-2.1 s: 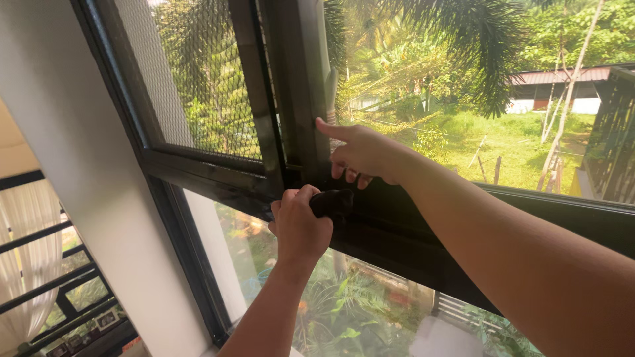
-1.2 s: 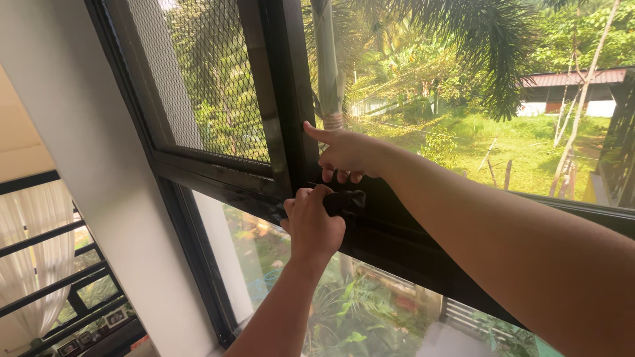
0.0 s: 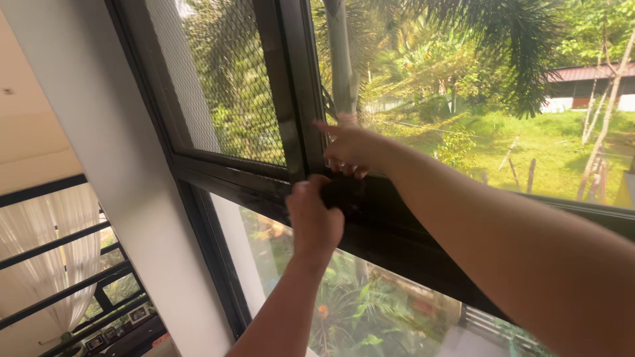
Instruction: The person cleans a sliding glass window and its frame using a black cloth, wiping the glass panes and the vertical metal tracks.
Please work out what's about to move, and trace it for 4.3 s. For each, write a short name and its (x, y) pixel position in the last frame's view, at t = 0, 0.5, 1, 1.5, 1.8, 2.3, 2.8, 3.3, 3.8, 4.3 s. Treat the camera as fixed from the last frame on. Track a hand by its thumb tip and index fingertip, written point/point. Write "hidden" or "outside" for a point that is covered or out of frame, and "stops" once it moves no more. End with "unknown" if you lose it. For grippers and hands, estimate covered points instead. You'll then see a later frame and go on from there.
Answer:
black cloth: (341, 192) (370, 159) (357, 136) (400, 192) (488, 207) outside (538, 168) outside outside outside
left hand: (327, 209)/(329, 181) (362, 171)/(352, 146) (349, 150)/(342, 129) (385, 208)/(373, 191) (478, 226)/(451, 208) outside/(613, 170) (535, 185)/(517, 157) outside outside outside
right hand: (328, 158)/(318, 121) (439, 206)/(416, 179) (500, 208)/(469, 186) (556, 187)/(520, 171) outside/(619, 124) outside outside outside outside outside

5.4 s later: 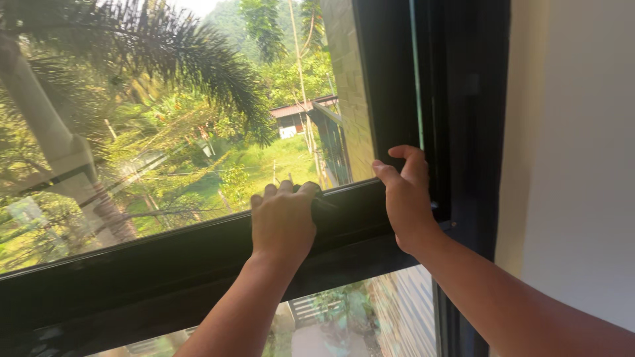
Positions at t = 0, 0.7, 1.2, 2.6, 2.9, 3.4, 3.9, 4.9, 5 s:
black cloth: (319, 202) (328, 206) (255, 225) (294, 240) (281, 243) (77, 283) (108, 278) (267, 235) (285, 227)
black-framed sliding glass window panel: (184, 119) (164, 131) (140, 136) (61, 153) (61, 157) (36, 169) (38, 171) (45, 183) (45, 183)
left hand: (299, 213)/(312, 195) (310, 221)/(320, 198) (235, 233)/(249, 216) (292, 261)/(278, 239) (277, 260)/(267, 239) (81, 299)/(53, 283) (115, 284)/(94, 275) (261, 249)/(244, 246) (282, 241)/(262, 240)
right hand: (381, 164)/(392, 152) (352, 193)/(350, 191) (335, 217)/(335, 212) (289, 189)/(263, 197) (273, 176)/(251, 203) (241, 218)/(237, 218) (241, 183)/(230, 214) (291, 185)/(283, 189) (311, 183)/(305, 190)

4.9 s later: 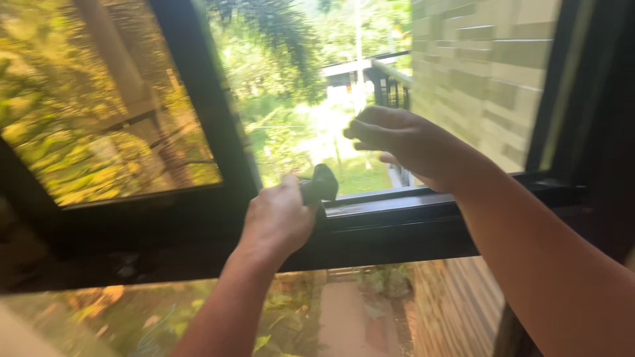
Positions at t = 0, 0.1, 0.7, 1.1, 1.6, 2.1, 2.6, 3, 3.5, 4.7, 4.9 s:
black cloth: (319, 187) (338, 182) (388, 127) (328, 121) (241, 195) (311, 213) (384, 233) (459, 234) (457, 230) (329, 284) (256, 288)
left hand: (312, 202)/(294, 196) (334, 196)/(313, 192) (391, 93)/(385, 100) (325, 58)/(326, 71) (192, 172)/(198, 149) (280, 227)/(301, 206) (411, 164)/(421, 157) (449, 184)/(464, 177) (420, 122)/(406, 123) (319, 228)/(319, 219) (216, 231)/(229, 214)
right hand: (356, 132)/(344, 137) (379, 133)/(368, 141) (464, 167)/(456, 164) (388, 158)/(383, 143) (307, 228)/(284, 197) (338, 227)/(315, 205) (453, 232)/(417, 202) (482, 276)/(463, 247) (486, 260)/(462, 234) (317, 243)/(316, 235) (251, 235)/(251, 231)

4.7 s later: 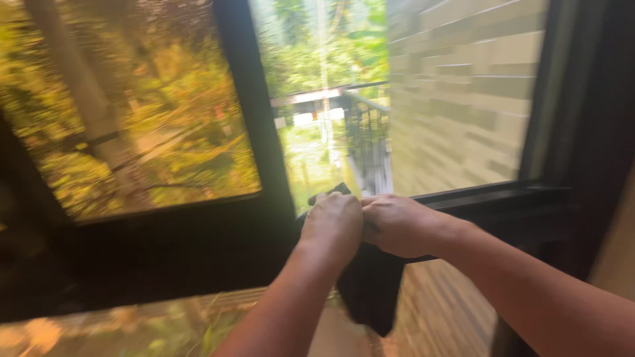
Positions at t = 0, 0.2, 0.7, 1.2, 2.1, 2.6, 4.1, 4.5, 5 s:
black cloth: (369, 273) (312, 276) (128, 339) (144, 292) (110, 258) (137, 294) (162, 312) (161, 309) (181, 298)
left hand: (353, 223)/(351, 215) (272, 224)/(284, 207) (92, 265)/(99, 247) (15, 249)/(13, 236) (39, 233)/(11, 213) (117, 249)/(108, 232) (121, 248)/(91, 239) (122, 248)/(103, 243) (121, 236)/(107, 236)
right hand: (360, 233)/(355, 228) (302, 228)/(298, 225) (157, 302)/(139, 285) (178, 263)/(156, 253) (157, 275)/(128, 275) (162, 299)/(136, 289) (152, 288)/(173, 272) (164, 296)/(175, 267) (175, 284)/(195, 264)

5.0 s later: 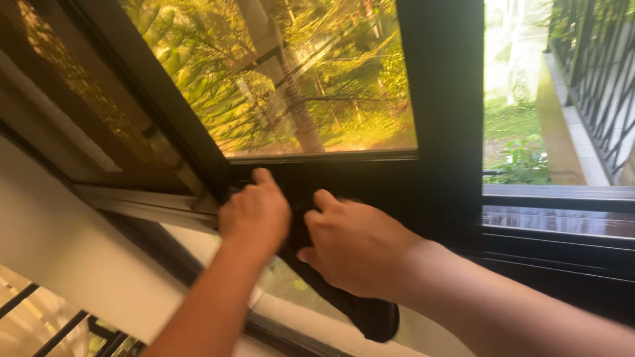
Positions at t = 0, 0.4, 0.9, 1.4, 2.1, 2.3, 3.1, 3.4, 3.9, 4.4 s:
black cloth: (313, 268) (294, 281) (297, 279) (335, 290) (521, 292) (634, 298) outside outside outside outside
left hand: (270, 190)/(260, 188) (270, 206)/(257, 198) (258, 198)/(252, 202) (318, 224)/(310, 224) (510, 181)/(481, 185) (627, 194)/(591, 171) outside outside outside outside
right hand: (305, 260)/(326, 241) (285, 265)/(312, 251) (289, 265)/(319, 253) (343, 287)/(368, 271) (520, 260)/(510, 236) outside outside outside outside outside

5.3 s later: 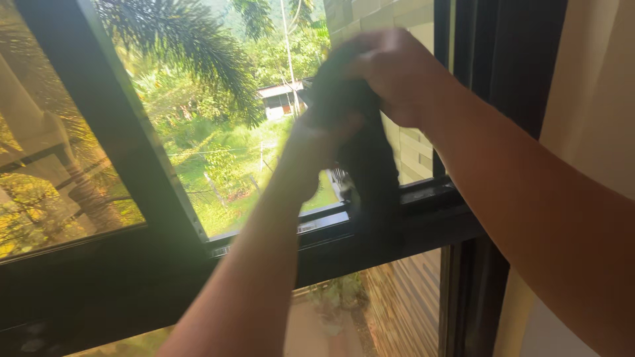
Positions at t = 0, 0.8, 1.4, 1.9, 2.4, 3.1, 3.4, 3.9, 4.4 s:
black cloth: (362, 134) (392, 242) (306, 286) (350, 182) (408, 211) (59, 293) outside outside (221, 193)
left hand: (363, 119)/(352, 101) (417, 187)/(443, 180) (303, 230)/(321, 222) (310, 126)/(321, 95) (376, 207)/(387, 204) outside/(57, 312) outside outside (186, 222)/(195, 188)
right hand: (343, 69)/(327, 61) (451, 148)/(438, 149) (396, 172)/(383, 171) (361, 222)/(356, 192) (420, 214)/(403, 204) (133, 339)/(98, 302) outside (65, 290)/(20, 282) (241, 212)/(234, 201)

